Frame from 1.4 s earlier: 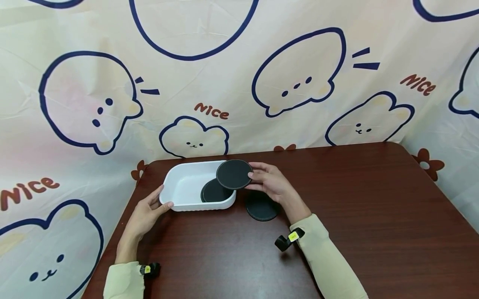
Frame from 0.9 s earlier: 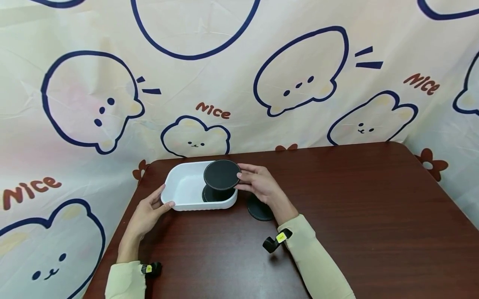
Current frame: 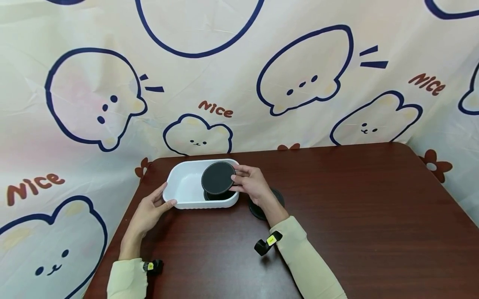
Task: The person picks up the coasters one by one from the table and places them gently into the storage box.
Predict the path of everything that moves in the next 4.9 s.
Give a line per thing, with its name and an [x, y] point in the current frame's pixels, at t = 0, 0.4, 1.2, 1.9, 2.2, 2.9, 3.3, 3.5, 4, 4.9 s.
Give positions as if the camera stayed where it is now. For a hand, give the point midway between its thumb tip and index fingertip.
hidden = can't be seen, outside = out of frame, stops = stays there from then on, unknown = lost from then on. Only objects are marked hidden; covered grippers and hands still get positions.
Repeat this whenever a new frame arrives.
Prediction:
round black coaster: [219, 178] [219, 181] [222, 187] stops
round black coaster: [266, 204] [266, 204] [266, 204] [266, 204] [266, 204] [266, 204] [266, 204] [266, 204] [267, 204] [275, 198]
right hand: [227, 171] [226, 172] [233, 169] [257, 174] [266, 175] [278, 183] [272, 188] [268, 191] [264, 197] [275, 188]

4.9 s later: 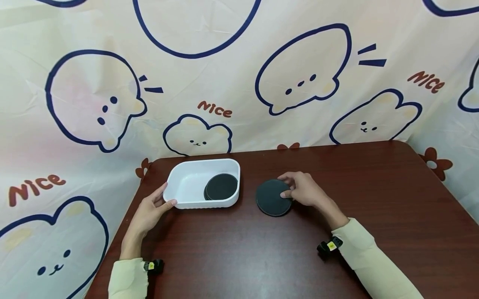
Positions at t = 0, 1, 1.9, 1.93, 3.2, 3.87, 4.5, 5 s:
round black coaster: [274, 198] [289, 176] [289, 167] [288, 167] [260, 166] [237, 169] [217, 174] [214, 176]
right hand: [275, 187] [296, 168] [297, 160] [296, 160] [269, 160] [248, 164] [227, 168] [223, 169]

